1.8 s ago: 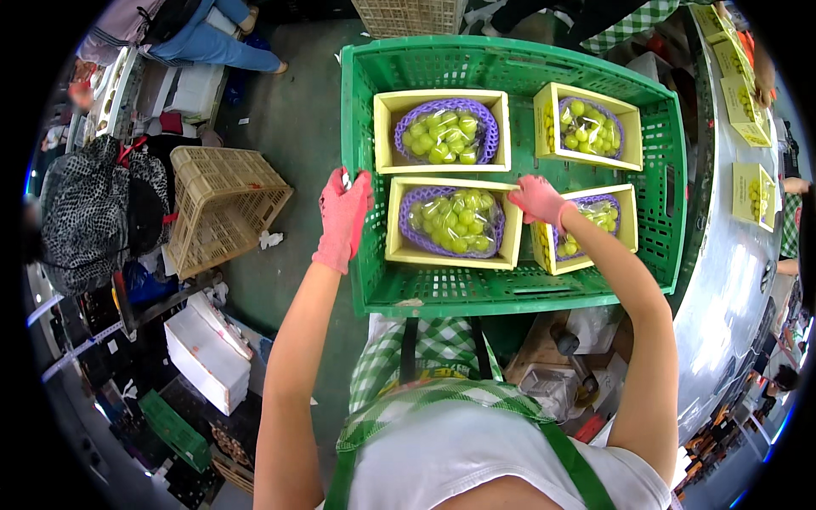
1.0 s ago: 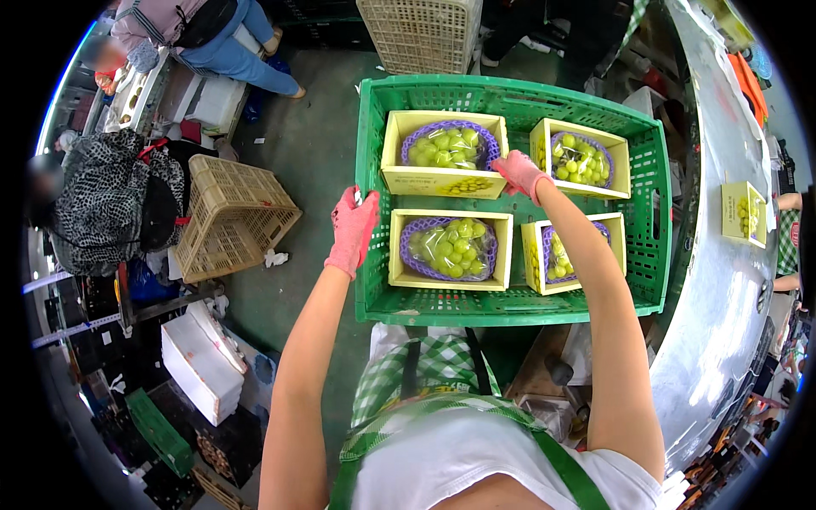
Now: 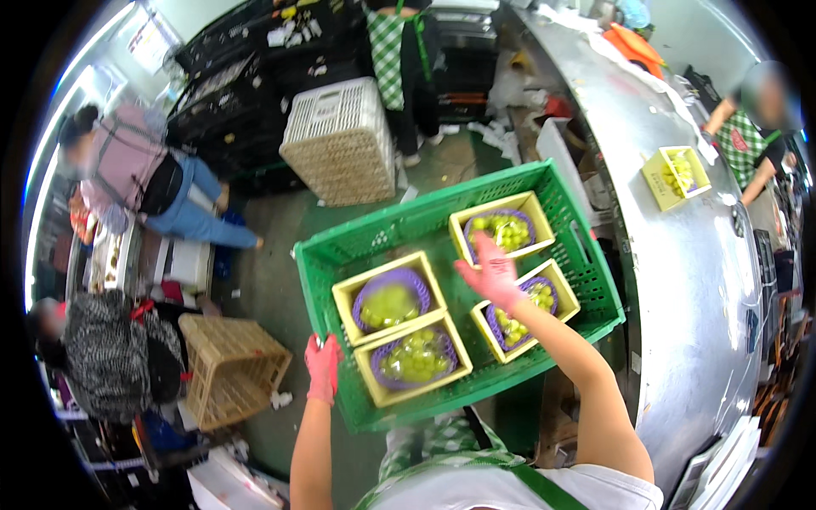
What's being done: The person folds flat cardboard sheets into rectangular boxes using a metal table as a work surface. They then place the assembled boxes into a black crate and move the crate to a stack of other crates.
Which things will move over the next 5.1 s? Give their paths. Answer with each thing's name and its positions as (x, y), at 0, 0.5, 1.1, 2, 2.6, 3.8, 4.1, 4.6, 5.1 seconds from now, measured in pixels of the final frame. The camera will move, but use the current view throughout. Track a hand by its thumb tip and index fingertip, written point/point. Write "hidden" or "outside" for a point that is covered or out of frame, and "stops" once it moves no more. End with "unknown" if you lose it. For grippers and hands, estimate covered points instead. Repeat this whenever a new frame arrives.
green plastic crate: (456, 293) (456, 325) (405, 469) outside outside hidden hidden hidden hidden
yellow box of grapes: (413, 358) (375, 399) (328, 424) (401, 503) outside hidden hidden hidden hidden
yellow box of grapes: (389, 298) (366, 332) (379, 439) outside outside hidden hidden hidden hidden
left hand: (333, 335)/(330, 334) (296, 329)/(293, 327) (369, 296)/(374, 290) outside outside unknown
right hand: (470, 264)/(484, 236) (588, 314)/(595, 318) outside (230, 460)/(230, 458) outside unknown

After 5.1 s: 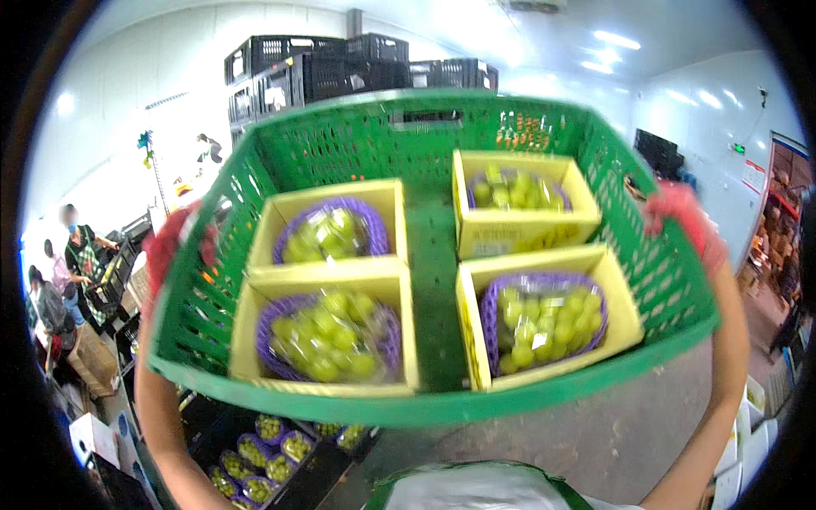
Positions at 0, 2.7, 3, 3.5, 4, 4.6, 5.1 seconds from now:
green plastic crate: (433, 255) (280, 82) (283, 91) (291, 87) (324, 76) stops
left hand: (160, 212)/(187, 214) (395, 41)/(382, 28) (409, 36)/(394, 23) (389, 36)/(383, 21) (385, 142)/(391, 119) (404, 440)/(395, 459) (364, 470)/(360, 479)
right hand: (644, 210)/(637, 207) (433, 47)/(433, 43) (426, 48)/(425, 45) (429, 52)/(426, 50) unknown

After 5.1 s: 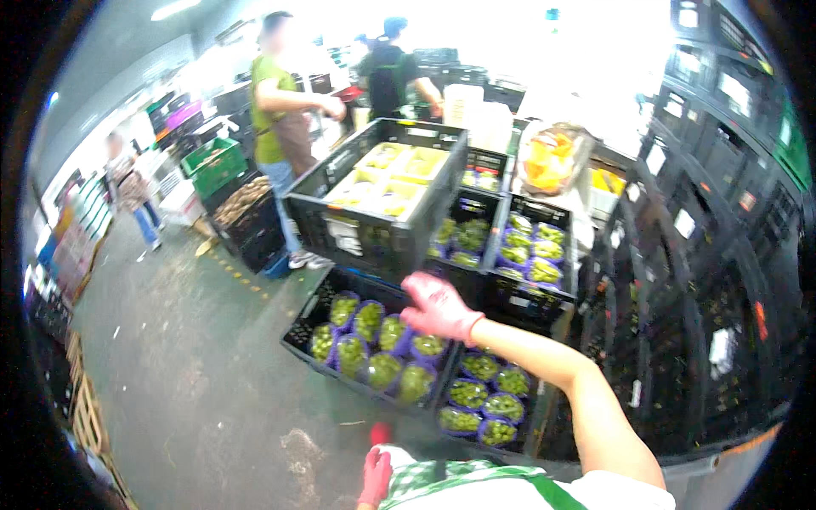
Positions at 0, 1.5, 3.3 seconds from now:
black plastic crate with yellow boxes: (380, 194) (343, 239) hidden
left hand: (389, 456)/(382, 449) (329, 347)/(355, 331) unknown
right hand: (406, 312)/(409, 287) (368, 321)/(385, 297) unknown

